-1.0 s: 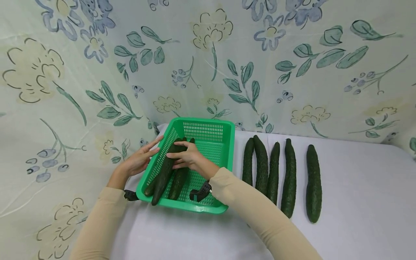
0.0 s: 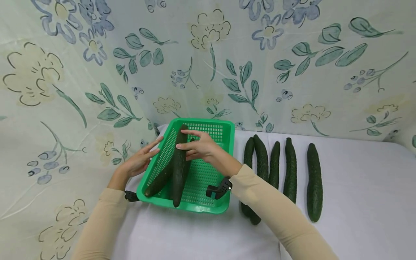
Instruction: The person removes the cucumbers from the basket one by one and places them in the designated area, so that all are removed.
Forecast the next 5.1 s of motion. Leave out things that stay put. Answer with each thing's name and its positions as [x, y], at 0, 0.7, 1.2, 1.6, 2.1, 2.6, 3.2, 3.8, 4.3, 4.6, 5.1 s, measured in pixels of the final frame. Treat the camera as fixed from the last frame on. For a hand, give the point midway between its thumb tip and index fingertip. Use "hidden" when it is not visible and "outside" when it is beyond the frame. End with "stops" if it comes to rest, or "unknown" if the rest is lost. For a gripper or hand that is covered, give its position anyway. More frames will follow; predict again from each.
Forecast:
long dark green cucumber: [179, 165] [204, 163] [229, 165] [247, 167] [268, 170] [283, 172] [313, 176] [334, 179] [344, 185] [343, 189] [338, 192]
right hand: [182, 138] [207, 133] [231, 134] [248, 137] [269, 139] [286, 141] [315, 145] [335, 152] [338, 157] [338, 162] [333, 166]

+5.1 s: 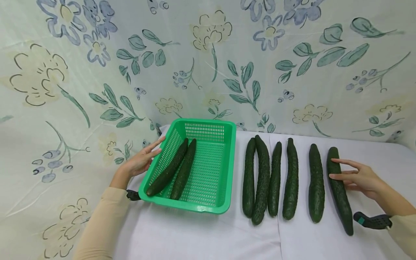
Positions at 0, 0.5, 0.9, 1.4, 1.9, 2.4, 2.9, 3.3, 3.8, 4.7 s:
long dark green cucumber: [338, 191] [335, 192] [334, 191] [322, 188] stops
right hand: [335, 166] [333, 168] [335, 166] [333, 150] [306, 136] [276, 129] [238, 128] [212, 134] [196, 142] [188, 153]

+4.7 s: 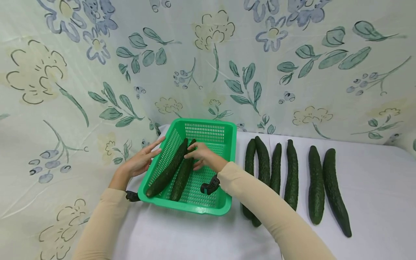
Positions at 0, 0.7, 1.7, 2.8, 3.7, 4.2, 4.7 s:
bumpy dark green cucumber: [184, 170] [184, 170] [184, 170] [193, 162] [215, 162] [230, 167] [249, 170]
right hand: [188, 153] [186, 158] [187, 156] [195, 145] [220, 142] [235, 145] [253, 148]

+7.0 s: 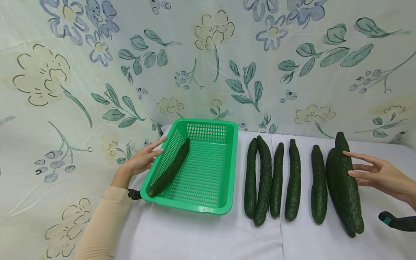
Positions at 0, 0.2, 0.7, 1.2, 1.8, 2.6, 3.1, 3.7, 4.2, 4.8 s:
bumpy dark green cucumber: [349, 183] [352, 184] [361, 189] [360, 191] stops
right hand: [350, 161] [355, 161] [362, 166] [360, 169] [356, 167] [365, 168] [362, 160] [336, 153] [309, 148] [285, 140]

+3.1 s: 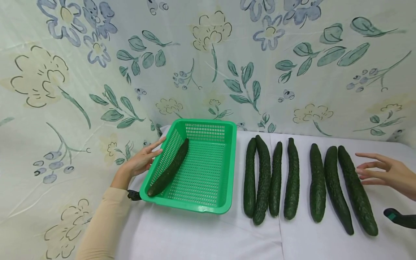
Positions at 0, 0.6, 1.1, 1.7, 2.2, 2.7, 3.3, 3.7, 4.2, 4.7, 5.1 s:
right hand: [360, 159] [333, 152] [307, 147] [283, 139] [261, 133] [237, 134] [212, 138] [198, 140] [188, 144] [180, 149] [177, 153]

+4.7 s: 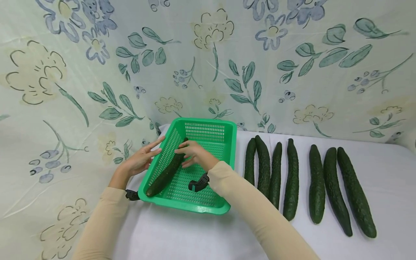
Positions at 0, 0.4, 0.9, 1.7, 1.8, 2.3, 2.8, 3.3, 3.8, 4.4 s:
tapered dark green cucumber: [170, 170] [170, 170] [170, 169] [169, 170] [169, 170] [171, 168] [174, 161] [188, 155] [205, 156] [230, 163]
right hand: [180, 149] [177, 152] [175, 156] [176, 156] [176, 155] [178, 153] [181, 145] [194, 137] [210, 136] [233, 141]

